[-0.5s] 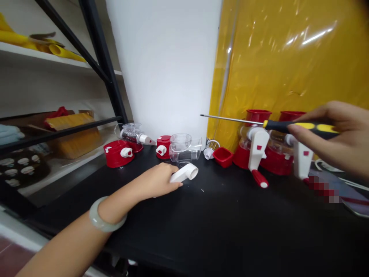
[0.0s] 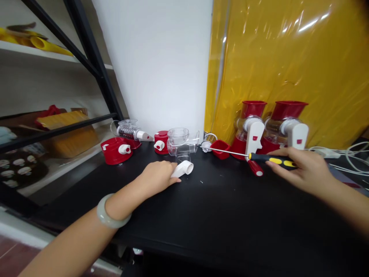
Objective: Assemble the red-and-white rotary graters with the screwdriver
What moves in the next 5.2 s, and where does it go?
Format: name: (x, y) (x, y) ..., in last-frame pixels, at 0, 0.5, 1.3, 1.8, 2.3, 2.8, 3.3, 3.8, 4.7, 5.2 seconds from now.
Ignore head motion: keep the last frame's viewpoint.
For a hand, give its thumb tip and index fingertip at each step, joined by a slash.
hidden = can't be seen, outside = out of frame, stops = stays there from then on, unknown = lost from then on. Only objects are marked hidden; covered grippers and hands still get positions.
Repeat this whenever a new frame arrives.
black-and-yellow screwdriver: (251, 157) (251, 159) (254, 161) (250, 169) (247, 170) stops
small silver screw: (201, 182) (201, 182) (199, 174) hidden hidden hidden hidden hidden hidden hidden
left hand: (179, 179)/(177, 169) (200, 178)/(199, 179) (197, 171)/(197, 174) (187, 160)/(187, 161) stops
right hand: (270, 164)/(273, 158) (270, 166)/(273, 160) (272, 166)/(274, 162) (269, 173)/(271, 169) (267, 175)/(267, 170) (265, 176)/(266, 172) stops

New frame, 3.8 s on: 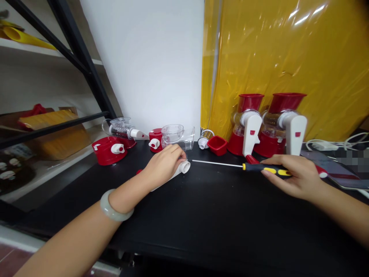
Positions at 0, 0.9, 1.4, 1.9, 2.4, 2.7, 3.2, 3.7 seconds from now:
white crank handle with red grip: (171, 176) (171, 176) (171, 176) (171, 176) (171, 176) (171, 176) (171, 176) (178, 167)
left hand: (183, 159)/(183, 161) (183, 160)/(183, 161) (183, 159)/(183, 161) (183, 160)/(184, 161) (184, 160)/(183, 161) (184, 161)/(184, 161) (185, 163)/(185, 163) (185, 170)/(179, 160)

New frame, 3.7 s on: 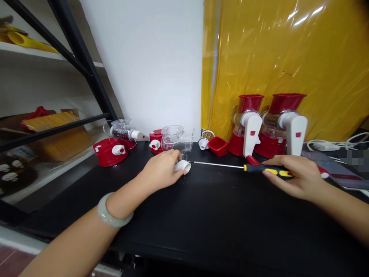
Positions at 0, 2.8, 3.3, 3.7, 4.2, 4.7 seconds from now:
black-and-yellow screwdriver: (245, 168) hidden (256, 171) (253, 167) (249, 163) (245, 159)
white crank handle with red grip: (178, 168) (178, 157) (178, 157) (178, 156) (176, 156) (175, 155)
left hand: (185, 171)/(180, 161) (179, 161)/(176, 143) (178, 161)/(175, 142) (178, 161)/(175, 143) (176, 160)/(175, 142) (175, 157)/(172, 142)

